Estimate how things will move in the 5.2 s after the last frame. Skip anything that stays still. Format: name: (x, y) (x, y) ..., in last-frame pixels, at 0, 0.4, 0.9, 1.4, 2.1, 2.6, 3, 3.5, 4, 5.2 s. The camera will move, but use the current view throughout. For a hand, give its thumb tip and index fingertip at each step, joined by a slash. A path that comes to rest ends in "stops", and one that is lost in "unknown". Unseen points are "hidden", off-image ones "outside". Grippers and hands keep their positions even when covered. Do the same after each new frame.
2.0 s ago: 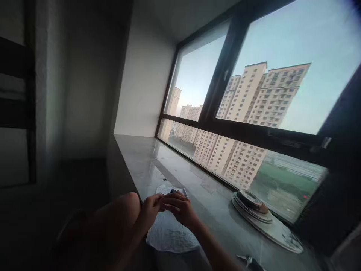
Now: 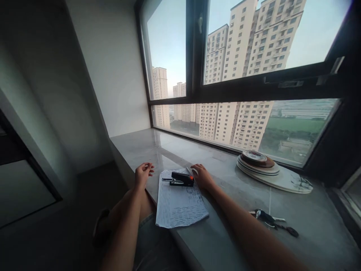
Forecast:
black stapler with orange button: (181, 179) (181, 179) (178, 180) (177, 184) (179, 182) (178, 182) (173, 185) (172, 184) (175, 179) (157, 183)
small strip of staples: (146, 166) (156, 181) hidden hidden hidden hidden hidden hidden hidden hidden
left hand: (152, 163)/(152, 165) (162, 176)/(164, 174) (165, 179)/(169, 177) (166, 183)/(170, 184) (167, 184)/(170, 182) (164, 183)/(167, 182) (164, 186)/(167, 183) (164, 186)/(166, 183) (168, 189)/(168, 172) (157, 186)/(159, 183)
right hand: (193, 171)/(190, 169) (191, 173)/(187, 174) (179, 184)/(177, 176) (179, 187)/(175, 178) (180, 186)/(176, 177) (179, 186)/(175, 176) (179, 186)/(176, 177) (178, 186)/(175, 178) (180, 183)/(176, 175) (169, 171)/(166, 168)

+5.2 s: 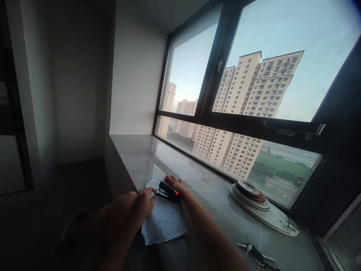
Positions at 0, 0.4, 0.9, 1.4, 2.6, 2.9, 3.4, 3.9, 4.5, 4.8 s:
black stapler with orange button: (168, 192) (168, 192) (168, 192) (182, 197) (180, 199) (178, 192) (169, 196) (181, 193) (184, 200) (184, 200)
small strip of staples: hidden hidden hidden hidden hidden hidden hidden (146, 189) (180, 183) (185, 184)
left hand: (154, 195)/(156, 192) (151, 196)/(155, 193) (167, 204)/(171, 202) (165, 202)/(166, 193) (165, 201)/(168, 199) (161, 186)/(163, 185) (158, 191)/(157, 188) (153, 188)/(152, 185) (183, 181)/(179, 180) (157, 174)/(160, 170)
right hand: (166, 182)/(163, 178) (162, 182)/(160, 174) (184, 186)/(182, 182) (182, 203)/(181, 198) (181, 206)/(181, 201) (180, 196)/(177, 190) (172, 200)/(164, 199) (181, 199)/(182, 197) (186, 184)/(183, 185) (201, 192)/(197, 192)

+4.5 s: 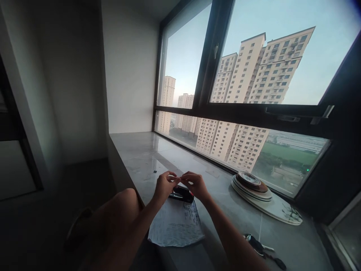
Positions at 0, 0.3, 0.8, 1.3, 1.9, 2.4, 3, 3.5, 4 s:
black stapler with orange button: (182, 194) (182, 194) (182, 194) (180, 191) (180, 190) (179, 190) (173, 190) (166, 190) (192, 192)
handwritten sheet of paper: (175, 219) (175, 219) (175, 219) (175, 219) (175, 219) (175, 219) (175, 219) (175, 219) (198, 217)
small strip of staples: (177, 178) (183, 178) (190, 179) stops
small strip of staples: (155, 172) (155, 172) (156, 177) (157, 185) hidden hidden hidden hidden hidden
left hand: (179, 175)/(176, 174) (155, 170)/(158, 166) (152, 176)/(154, 176) (161, 185)/(161, 183) (169, 188)/(171, 187) (168, 190)/(171, 187) (165, 196)/(170, 187) (159, 194)/(162, 185) (155, 194)/(162, 188)
right hand: (181, 179)/(179, 179) (199, 186)/(196, 186) (200, 182)/(193, 177) (177, 194)/(178, 192) (179, 193)/(182, 192) (178, 193)/(180, 192) (172, 192)/(174, 191) (167, 193)/(168, 191) (196, 181)/(193, 184)

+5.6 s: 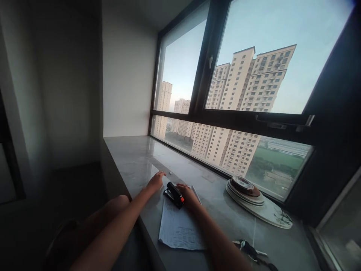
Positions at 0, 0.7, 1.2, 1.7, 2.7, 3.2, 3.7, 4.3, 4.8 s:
black stapler with orange button: (174, 195) (174, 195) (174, 195) (157, 196) (159, 199) (157, 201) (152, 198) (169, 191) (155, 200)
left hand: (159, 181)/(167, 176) (169, 180)/(173, 174) (156, 181)/(161, 180) (150, 188)/(154, 187) (152, 188)/(156, 193) (146, 185)/(152, 190) (143, 188)/(145, 185) (137, 188)/(139, 186) (158, 196)/(159, 192)

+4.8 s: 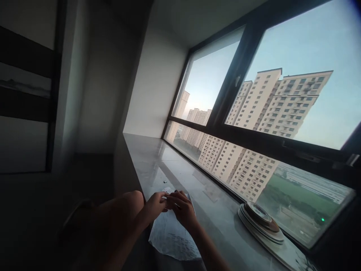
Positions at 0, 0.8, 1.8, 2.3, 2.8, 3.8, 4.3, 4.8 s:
black stapler with orange button: (171, 202) (171, 202) (171, 202) (171, 202) (171, 202) (171, 202) (171, 202) (196, 200)
right hand: (171, 202)/(166, 198) (201, 200)/(199, 200) (198, 200)/(195, 201) (200, 202)/(196, 202) (199, 201)/(195, 201) (197, 197)/(194, 199) (195, 192)/(192, 196) (180, 203)/(179, 190)

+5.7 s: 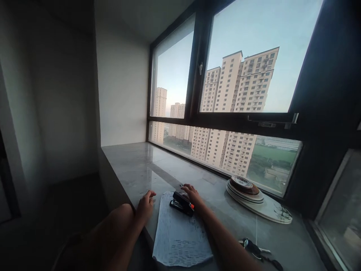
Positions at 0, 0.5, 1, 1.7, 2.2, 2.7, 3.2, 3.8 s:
black stapler with orange button: (182, 203) (182, 203) (182, 203) (177, 199) (176, 199) (170, 198) (153, 203) (161, 194)
left hand: (151, 198)/(156, 195) (144, 197)/(146, 192) (147, 198)/(150, 193) (159, 197)/(163, 195) (153, 189)/(157, 191) (153, 192)/(154, 191) (147, 195)/(146, 193) (152, 195)/(149, 193)
right hand: (183, 195)/(180, 188) (171, 189)/(168, 182) (172, 194)/(169, 186) (173, 204)/(169, 194) (179, 192)/(173, 191) (172, 203)/(168, 198) (163, 204)/(152, 203) (172, 197)/(163, 191)

